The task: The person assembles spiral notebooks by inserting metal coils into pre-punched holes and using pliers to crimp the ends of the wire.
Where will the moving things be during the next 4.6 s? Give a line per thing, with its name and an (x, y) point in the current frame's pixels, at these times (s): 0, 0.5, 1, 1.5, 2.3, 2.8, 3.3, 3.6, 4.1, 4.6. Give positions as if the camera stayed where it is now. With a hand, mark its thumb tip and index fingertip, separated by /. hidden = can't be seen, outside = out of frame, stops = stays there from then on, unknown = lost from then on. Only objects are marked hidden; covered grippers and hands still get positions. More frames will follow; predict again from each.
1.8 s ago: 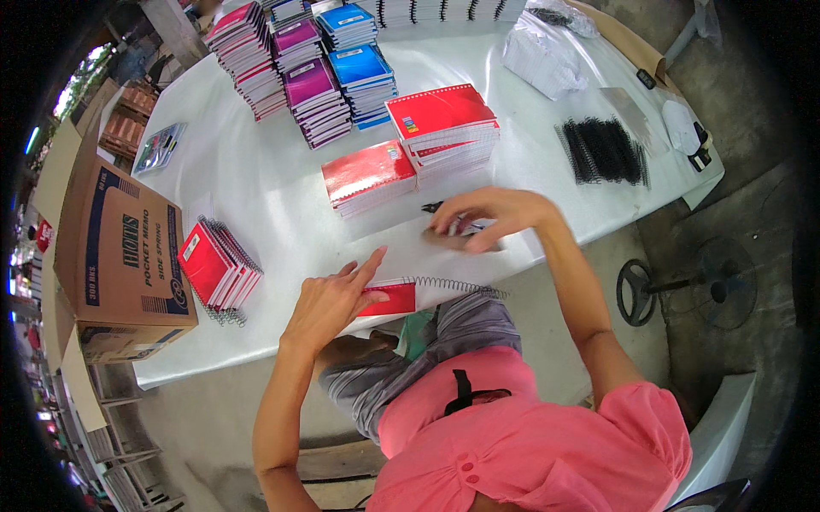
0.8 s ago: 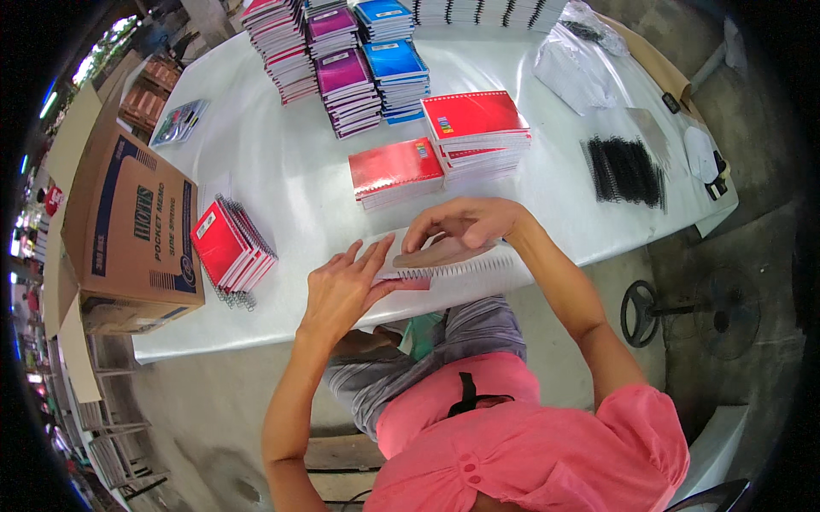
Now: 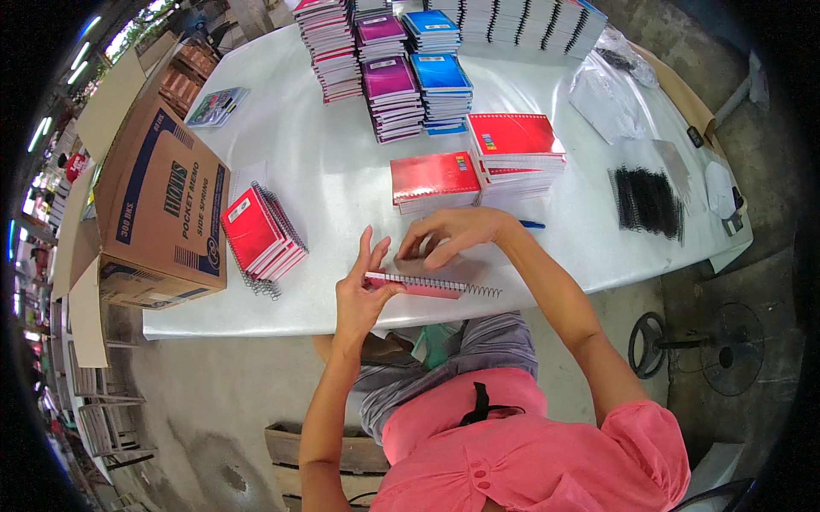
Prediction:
brown rubber pad: (436, 250) (421, 262) (580, 203) stops
blue-handled pliers: (525, 224) (525, 224) (525, 224) (525, 224) (508, 230) (428, 297) (419, 280) (413, 289) (414, 300) (514, 238)
red pocket notebook: (415, 287) (419, 286) (410, 266) (409, 258) (399, 255) (393, 250) (384, 250) (380, 247) (366, 247) (246, 221)
black spiral coil: (442, 284) (424, 278) (410, 254) (403, 257) (395, 253) (397, 250) (373, 243) (377, 244) (380, 245) (265, 210)
left hand: (404, 289)/(366, 228) (405, 286)/(372, 232) (385, 279)/(379, 248) (408, 301)/(372, 261) (399, 285)/(374, 255) (399, 279)/(376, 245) (379, 265)/(364, 244) (380, 268)/(360, 242) (367, 273)/(354, 238) (294, 232)/(257, 219)
right hand: (434, 271)/(403, 259) (423, 273)/(404, 260) (599, 226)/(609, 214) (564, 304)/(566, 302) (512, 250)/(517, 221) (435, 316)/(427, 281) (428, 296)/(421, 264) (424, 309)/(413, 271) (426, 311)/(420, 304) (515, 249)/(519, 224)

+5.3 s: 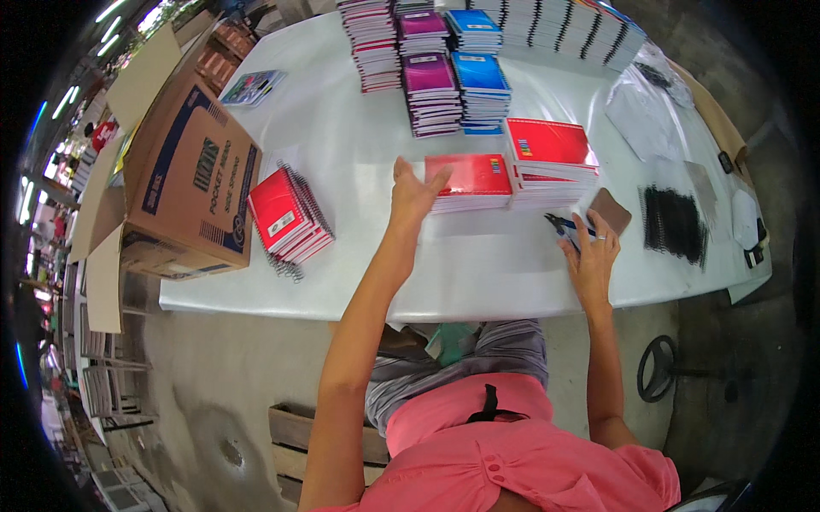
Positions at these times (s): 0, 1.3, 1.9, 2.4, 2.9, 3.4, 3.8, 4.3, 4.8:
brown rubber pad: (610, 212) (610, 212) (610, 212) (610, 212) (610, 212) (610, 212) (622, 208) (499, 267) (489, 261)
red pocket notebook: (466, 174) (453, 264) (461, 276) (464, 271) (461, 273) (459, 281) (457, 289) (456, 282) (452, 279)
black spiral coil: hidden hidden (661, 209) (526, 251) (507, 265) (524, 292) (524, 292) (517, 295) (508, 284)
left hand: (450, 166)/(400, 154) (470, 252)/(479, 217) (468, 275)/(481, 244) (478, 271)/(482, 237) (479, 273)/(487, 236) (473, 288)/(484, 264) (469, 300)/(488, 250) (470, 298)/(472, 228) (457, 292)/(463, 223)
right hand: (563, 242)/(578, 217) (468, 282)/(483, 235) (638, 197)/(641, 194) (513, 261)/(506, 246) (504, 273)/(496, 261) (529, 267)/(534, 257) (615, 233)/(613, 210) (529, 284)/(492, 268) (516, 275)/(481, 262)

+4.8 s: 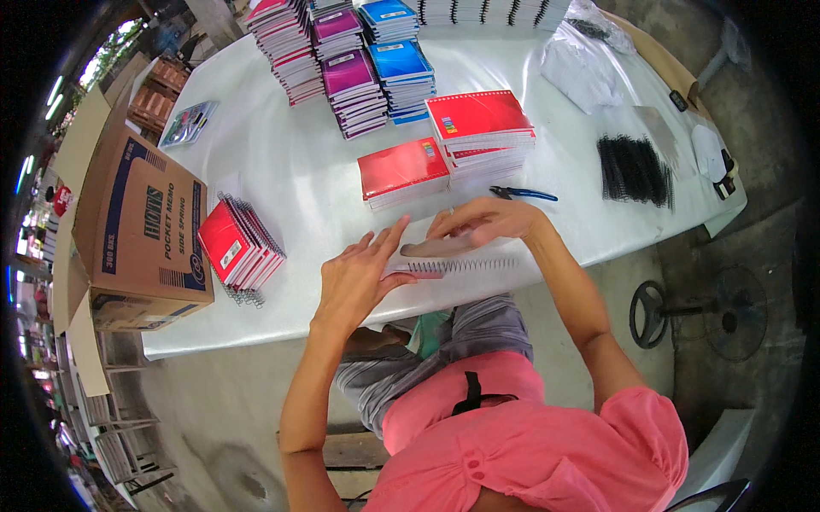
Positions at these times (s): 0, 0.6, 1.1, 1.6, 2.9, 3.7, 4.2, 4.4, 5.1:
brown rubber pad: (437, 246) (420, 241) (408, 242) (420, 237) (583, 184) stops
blue-handled pliers: (516, 195) (516, 195) (516, 195) (516, 195) (406, 294) (470, 216) (484, 219) stops
red pocket notebook: (405, 271) (401, 265) (408, 265) (405, 265) (363, 247) (220, 212) (210, 233) (227, 236) (224, 234)
black spiral coil: (461, 265) (435, 262) (419, 256) (407, 256) (379, 247) (223, 204) (226, 208) (246, 217) (244, 223)
left hand: (414, 283)/(404, 213) (401, 269)/(346, 206) (399, 271)/(351, 213) (391, 271)/(353, 220) (373, 281)/(355, 241) (218, 234)/(200, 202) (182, 235)/(174, 219) (215, 237)/(197, 228) (339, 228)/(311, 209)
right hand: (466, 255)/(432, 248) (445, 244)/(414, 239) (433, 250)/(405, 240) (450, 249)/(425, 229) (410, 302)/(392, 287) (457, 229)/(454, 193) (238, 238)/(219, 235) (281, 224)/(250, 223) (420, 195)/(395, 171)

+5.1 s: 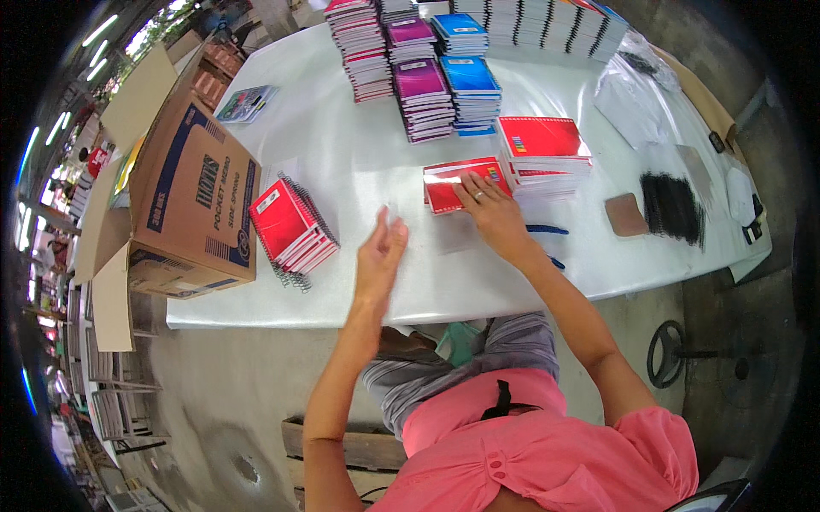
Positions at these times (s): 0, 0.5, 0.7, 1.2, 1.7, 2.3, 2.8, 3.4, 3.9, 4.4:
brown rubber pad: (627, 215) (627, 215) (627, 215) (627, 215) (627, 215) (627, 215) (627, 215) (627, 215) (622, 208) (502, 262)
red pocket notebook: (464, 184) (459, 232) (460, 272) (461, 273) (462, 284) (463, 282) (464, 280) (452, 283) (468, 299) (469, 282)
black spiral coil: hidden hidden hidden hidden (658, 195) (607, 179) (513, 259) (503, 272) (520, 288) (526, 284)
left hand: (399, 227)/(370, 206) (452, 265)/(447, 219) (446, 291)/(445, 253) (477, 283)/(460, 224) (465, 283)/(467, 244) (470, 282)/(469, 243) (476, 279)/(477, 240) (485, 282)/(488, 245) (484, 314)/(498, 261) (477, 296)/(465, 223)
right hand: (476, 207)/(456, 182) (469, 231)/(476, 207) (483, 280)/(479, 243) (464, 285)/(465, 266) (643, 186)/(644, 183) (606, 189)/(606, 179) (497, 271)/(490, 261) (493, 281)/(496, 270) (604, 216)/(616, 205) (512, 275)/(483, 265)

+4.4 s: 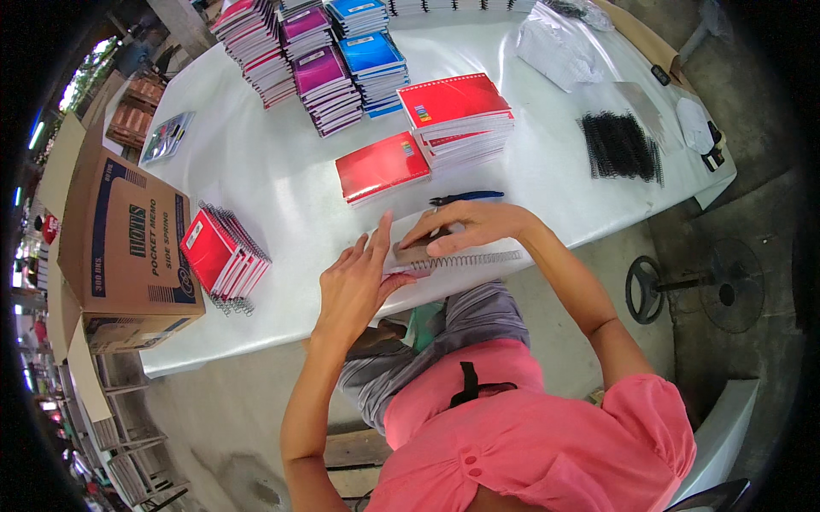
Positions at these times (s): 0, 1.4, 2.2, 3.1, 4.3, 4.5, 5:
brown rubber pad: (420, 248) (375, 249) (548, 170) (559, 174) stops
blue-handled pliers: (459, 200) (459, 200) (459, 200) (452, 206) (413, 233) (432, 215) (462, 205)
red pocket notebook: (398, 273) (376, 276) (384, 271) (342, 257) (207, 237) (194, 249) (198, 246)
black spiral coil: (464, 260) (402, 267) (393, 256) (351, 250) (225, 224) (212, 235) (218, 227)
left hand: (414, 284)/(383, 211) (381, 278)/(319, 221) (370, 280)/(367, 247) (351, 278)/(334, 247) (253, 251)/(216, 224) (236, 244)/(202, 232) (254, 224)/(214, 222)
right hand: (440, 257)/(411, 251) (392, 255)/(370, 249) (533, 189)/(531, 164) (451, 222)/(455, 191) (413, 249)/(403, 231) (434, 227)/(431, 202) (465, 217)/(463, 190)

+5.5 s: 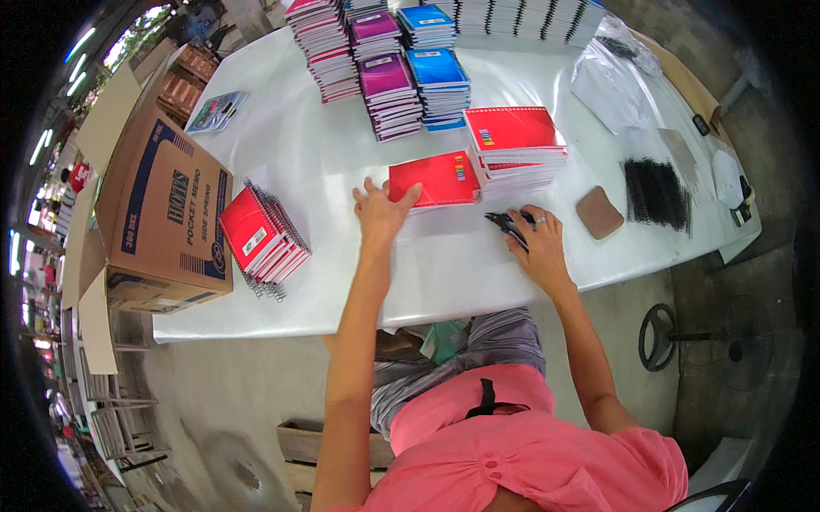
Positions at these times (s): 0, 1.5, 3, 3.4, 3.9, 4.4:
brown rubber pad: (598, 212) (598, 212) (598, 212) (595, 208) (471, 260) (467, 275)
red pocket notebook: (434, 179) (438, 273) (427, 273) (441, 296) (438, 290) (431, 292)
black spiral coil: hidden (636, 176) (504, 255) (505, 300) (501, 271) (486, 283)
left hand: (423, 188)/(384, 186) (444, 276)/(452, 241) (457, 274)/(463, 238) (458, 304)/(473, 279) (447, 294)/(443, 226) (443, 302)/(433, 228)
right hand: (509, 240)/(514, 214) (622, 171)/(622, 166) (475, 262)/(476, 253) (581, 222)/(596, 211) (482, 273)/(456, 259) (482, 281)/(452, 269)

